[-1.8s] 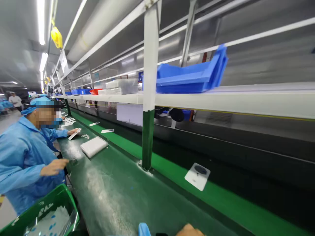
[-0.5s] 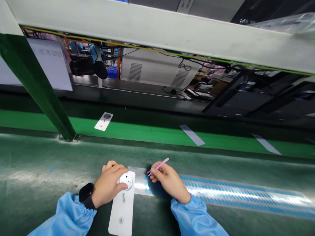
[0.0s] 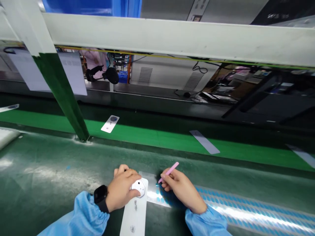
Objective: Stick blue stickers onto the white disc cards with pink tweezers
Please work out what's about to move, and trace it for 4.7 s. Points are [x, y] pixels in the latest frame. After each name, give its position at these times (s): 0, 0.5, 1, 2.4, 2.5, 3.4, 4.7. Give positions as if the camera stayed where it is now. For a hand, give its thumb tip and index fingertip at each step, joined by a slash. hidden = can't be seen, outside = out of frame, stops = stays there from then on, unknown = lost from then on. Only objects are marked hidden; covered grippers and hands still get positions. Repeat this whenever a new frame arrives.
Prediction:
pink tweezers: [168, 172] [167, 174] [155, 176] [154, 178] [154, 179] [144, 201] [139, 202]
small blue sticker: hidden [153, 188] [141, 189] [141, 189] [140, 189] [141, 189] hidden
left hand: [139, 195]/[142, 180] [138, 200]/[139, 179] [137, 200]/[135, 183] [136, 199]/[135, 181] [135, 198]/[136, 184] [137, 197]/[138, 198] [136, 196]/[134, 188]
right hand: [159, 174]/[161, 179] [156, 172]/[159, 179] [144, 176]/[147, 182] [144, 179]/[145, 184] [145, 181]/[145, 186] [150, 202]/[139, 199] [143, 201]/[137, 191]

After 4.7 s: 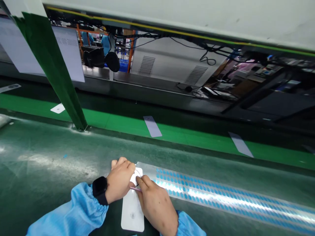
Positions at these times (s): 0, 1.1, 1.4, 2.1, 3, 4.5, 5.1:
pink tweezers: [136, 189] [138, 186] [139, 186] [131, 114] [144, 128] [170, 169] [151, 166]
white disc card: [133, 201] [128, 203] [127, 205] [118, 133] [89, 113] stops
white disc card: [153, 126] [153, 126] [153, 126] hidden [132, 135] [131, 201] [130, 201]
small blue sticker: hidden hidden hidden hidden hidden [156, 181] [138, 179]
left hand: [133, 184]/[131, 177] [135, 182]/[133, 175] [135, 182]/[133, 175] [111, 146]/[109, 140] [115, 142]/[110, 140] [135, 192]/[139, 174] [136, 193]/[137, 176]
right hand: [140, 188]/[134, 179] [139, 187]/[137, 184] [140, 188]/[138, 185] [126, 121]/[126, 117] [138, 135]/[134, 131] [160, 167]/[162, 173] [141, 165]/[144, 171]

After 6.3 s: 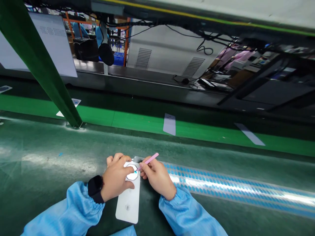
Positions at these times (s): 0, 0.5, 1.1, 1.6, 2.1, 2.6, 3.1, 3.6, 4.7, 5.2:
pink tweezers: [149, 161] [160, 160] [133, 180] [134, 181] [133, 179] [134, 180] [133, 179] [133, 178] hidden [128, 111]
white disc card: [128, 193] [130, 194] [126, 197] [126, 197] [126, 197] [127, 196] [128, 197] [128, 197] [133, 114] [133, 114]
white disc card: [169, 125] [169, 125] [169, 125] [169, 125] [169, 125] [169, 125] [169, 125] [169, 125] [113, 115] [112, 113]
left hand: [134, 187]/[133, 175] [133, 186]/[135, 177] [136, 184]/[131, 171] [136, 184]/[130, 172] [136, 184]/[131, 171] [135, 183]/[131, 171] [135, 183]/[130, 171] [134, 183]/[131, 170] [111, 144]/[109, 135] [110, 137]/[106, 135]
right hand: [139, 163]/[141, 166] [150, 160]/[150, 164] [139, 181]/[133, 176] [139, 182]/[134, 177] [138, 181]/[135, 180] [138, 181]/[134, 181] [139, 180]/[135, 182] [139, 180]/[134, 180] [113, 117]/[116, 114] [126, 122]/[123, 113]

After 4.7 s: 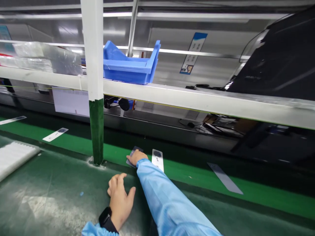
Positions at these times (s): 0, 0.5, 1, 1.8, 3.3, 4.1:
pink tweezers: hidden [145, 153] [183, 234] [187, 228] [168, 212] [168, 212]
white disc card: [135, 156] [142, 158] outside outside outside outside
left hand: [127, 188]/[125, 176] [130, 179]/[123, 176] [152, 223]/[149, 208] outside/[158, 233] outside/[159, 235] outside/[158, 234]
right hand: [128, 155]/[130, 152] [143, 163]/[140, 154] outside [177, 233]/outside [160, 215]/[163, 223] [160, 216]/[163, 223]

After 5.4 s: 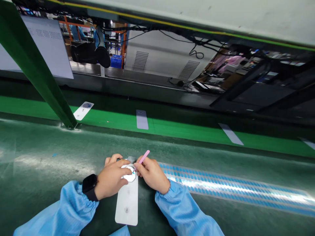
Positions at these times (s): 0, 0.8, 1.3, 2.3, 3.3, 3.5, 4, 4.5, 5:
pink tweezers: [142, 159] [133, 183] [130, 183] [132, 184] [147, 107] [153, 118] [170, 148] [162, 154] [158, 152]
white disc card: [127, 195] [129, 195] [127, 195] [128, 195] [142, 116] [141, 113] stops
white disc card: [142, 119] [142, 119] [142, 119] [142, 119] [142, 119] [107, 110] [95, 111] [106, 129] [122, 157]
left hand: [123, 180]/[132, 177] [126, 180]/[131, 178] [124, 180]/[126, 177] [124, 179]/[126, 177] [103, 126]/[102, 122] [111, 118]/[105, 114] [107, 114]/[102, 111] unknown
right hand: [134, 163]/[136, 167] [139, 182]/[131, 181] [135, 184]/[131, 179] [134, 185]/[131, 182] [143, 112]/[142, 110] [147, 124]/[147, 124] [161, 152]/[158, 152] [158, 150]/[154, 156] [152, 153]/[152, 155]

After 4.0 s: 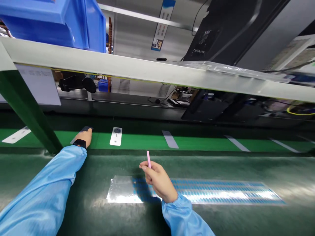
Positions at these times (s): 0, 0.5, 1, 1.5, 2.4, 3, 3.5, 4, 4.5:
pink tweezers: [149, 161] [145, 168] [142, 166] [142, 166] [132, 174] stops
white disc card: [81, 134] [92, 149] [111, 176] [118, 206] [114, 213] stops
small blue sticker: hidden hidden hidden [134, 179] [121, 192] [121, 192] [121, 191] [121, 190] hidden
right hand: [141, 166]/[140, 166] [140, 164]/[139, 171] [136, 168]/[137, 171] [135, 166]/[137, 171] [123, 177]/[126, 182] stops

